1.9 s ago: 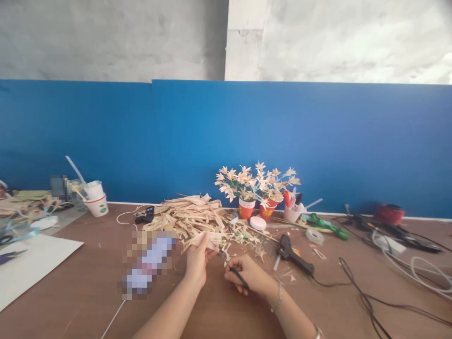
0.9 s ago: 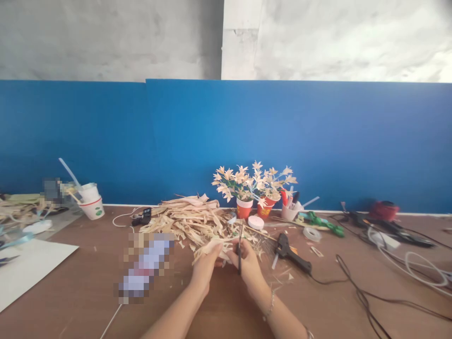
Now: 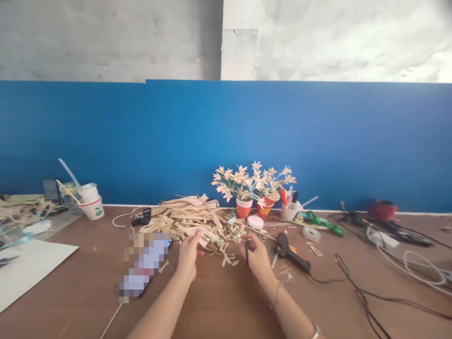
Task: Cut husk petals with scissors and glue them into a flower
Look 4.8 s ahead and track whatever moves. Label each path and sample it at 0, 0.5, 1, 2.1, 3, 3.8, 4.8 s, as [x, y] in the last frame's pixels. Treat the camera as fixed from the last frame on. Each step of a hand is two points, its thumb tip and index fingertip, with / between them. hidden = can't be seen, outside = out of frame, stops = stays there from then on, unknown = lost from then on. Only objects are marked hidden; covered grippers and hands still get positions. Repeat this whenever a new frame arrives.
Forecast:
black-handled scissors: [247, 248] [232, 271] [230, 268] [229, 266] [229, 266] [235, 273] [233, 275]
long corn husk strip: [198, 234] [200, 234] [209, 238] [212, 239] stops
left hand: [202, 231]/[202, 236] [201, 231]/[200, 232] [209, 233]/[209, 237] [208, 233]/[208, 237] [209, 231]/[209, 239] [213, 236]/[212, 247] [210, 233]/[208, 245]
right hand: [237, 245]/[241, 239] [222, 281]/[224, 278] [218, 277]/[222, 276] [218, 273]/[222, 275] [220, 275]/[224, 277] [229, 282]/[229, 285] [228, 285]/[227, 287]

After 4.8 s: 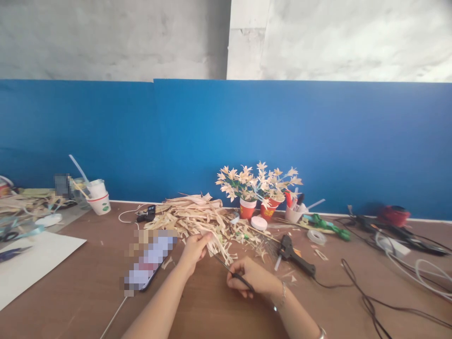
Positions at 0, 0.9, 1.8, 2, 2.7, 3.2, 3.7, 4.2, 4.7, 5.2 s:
black-handled scissors: [236, 275] [235, 273] [234, 273] [234, 273] [233, 273] [243, 268] [247, 257] [214, 297] [215, 303] [215, 303]
long corn husk strip: [214, 241] [214, 240] [208, 235] [208, 235] [208, 236] [206, 235] [199, 233] [204, 235] [216, 243] [216, 246]
left hand: [213, 232]/[211, 244] [211, 230]/[207, 244] [208, 231]/[206, 242] [208, 231]/[205, 243] [208, 232]/[207, 242] [204, 230]/[204, 238] [207, 236]/[204, 234] [215, 238]/[213, 237] [226, 246]/[225, 248] [224, 244]/[223, 244]
right hand: [230, 284]/[229, 287] [229, 281]/[229, 283] [225, 280]/[226, 281] [224, 280]/[226, 282] [225, 280]/[226, 280] [231, 272]/[234, 263] [242, 259]/[246, 265] [219, 323]/[215, 292] [226, 248]/[231, 253] [227, 251]/[234, 264]

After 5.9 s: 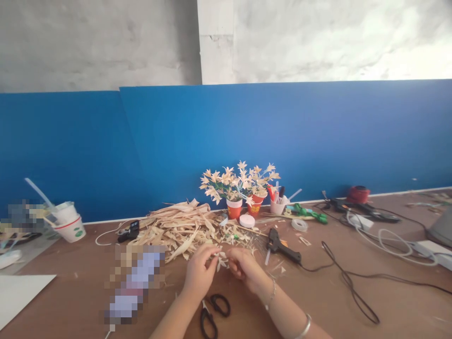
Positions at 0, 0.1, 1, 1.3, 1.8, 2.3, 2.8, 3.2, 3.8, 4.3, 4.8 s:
left hand: [215, 257]/[223, 252] [216, 257]/[222, 255] [216, 258]/[221, 255] [216, 258]/[218, 265] [214, 255]/[216, 261] [217, 257]/[220, 263] [217, 258]/[220, 265] [214, 255]/[217, 261] [220, 267]/[225, 264] [218, 265]/[222, 265] [218, 257]/[221, 257]
right hand: [227, 254]/[233, 263] [228, 255]/[234, 264] [226, 258]/[222, 259] [226, 259]/[224, 262] [230, 253]/[227, 252] [226, 258]/[224, 262] [226, 259]/[226, 263] [229, 253]/[226, 253] [238, 251]/[235, 253] [234, 265]/[233, 267] [227, 259]/[224, 261]

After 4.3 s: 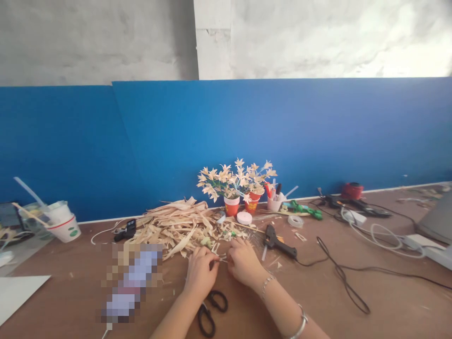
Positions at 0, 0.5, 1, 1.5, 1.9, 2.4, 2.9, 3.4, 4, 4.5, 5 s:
small bunch of husk petals: [218, 259] [218, 251] [218, 252] [218, 251] [217, 252] [213, 249] [217, 252] [218, 251] [219, 253] [217, 252] [207, 250]
left hand: [215, 262]/[220, 262] [216, 254]/[219, 254] [217, 255]/[219, 255] [218, 253]/[219, 254] [215, 255]/[216, 261] [212, 251]/[214, 256] [215, 254]/[217, 261] [214, 253]/[217, 257] [215, 256]/[218, 259] [214, 256]/[217, 258] [205, 252]/[208, 256]
right hand: [231, 261]/[230, 263] [224, 255]/[221, 258] [223, 251]/[219, 253] [224, 253]/[222, 256] [225, 255]/[223, 257] [231, 248]/[226, 244] [224, 254]/[222, 257] [225, 251]/[221, 252] [225, 256]/[224, 260] [224, 256]/[222, 258] [232, 247]/[230, 252]

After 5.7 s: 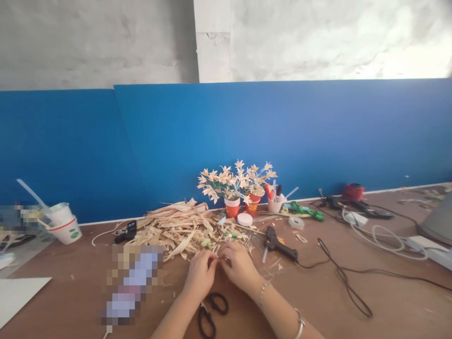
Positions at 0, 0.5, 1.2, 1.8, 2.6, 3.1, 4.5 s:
right hand: [225, 260]/[219, 261] [227, 257]/[221, 253] [225, 257]/[219, 255] [225, 258]/[223, 262] [224, 257]/[220, 259] [234, 249]/[231, 254] [228, 261]/[227, 265]

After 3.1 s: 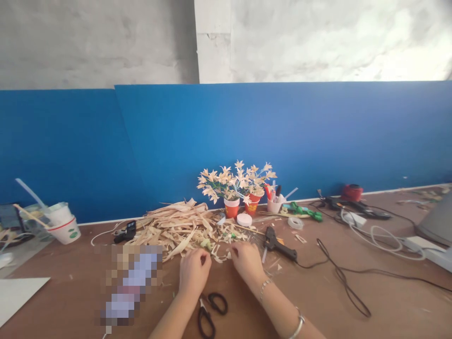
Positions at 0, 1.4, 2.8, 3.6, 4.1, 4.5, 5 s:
small bunch of husk petals: [209, 253] [219, 259] [214, 252] [219, 255] stops
left hand: [206, 256]/[209, 261] [212, 261]/[220, 258] [212, 254]/[214, 259] [214, 258]/[217, 258] [216, 259]/[220, 260] [214, 258]/[217, 264] [217, 252]/[219, 256]
right hand: [234, 249]/[231, 255] [228, 261]/[226, 265] [229, 251]/[226, 253] [226, 260]/[223, 262] [225, 259]/[222, 262] [224, 258]/[222, 262] [222, 250]/[220, 257]

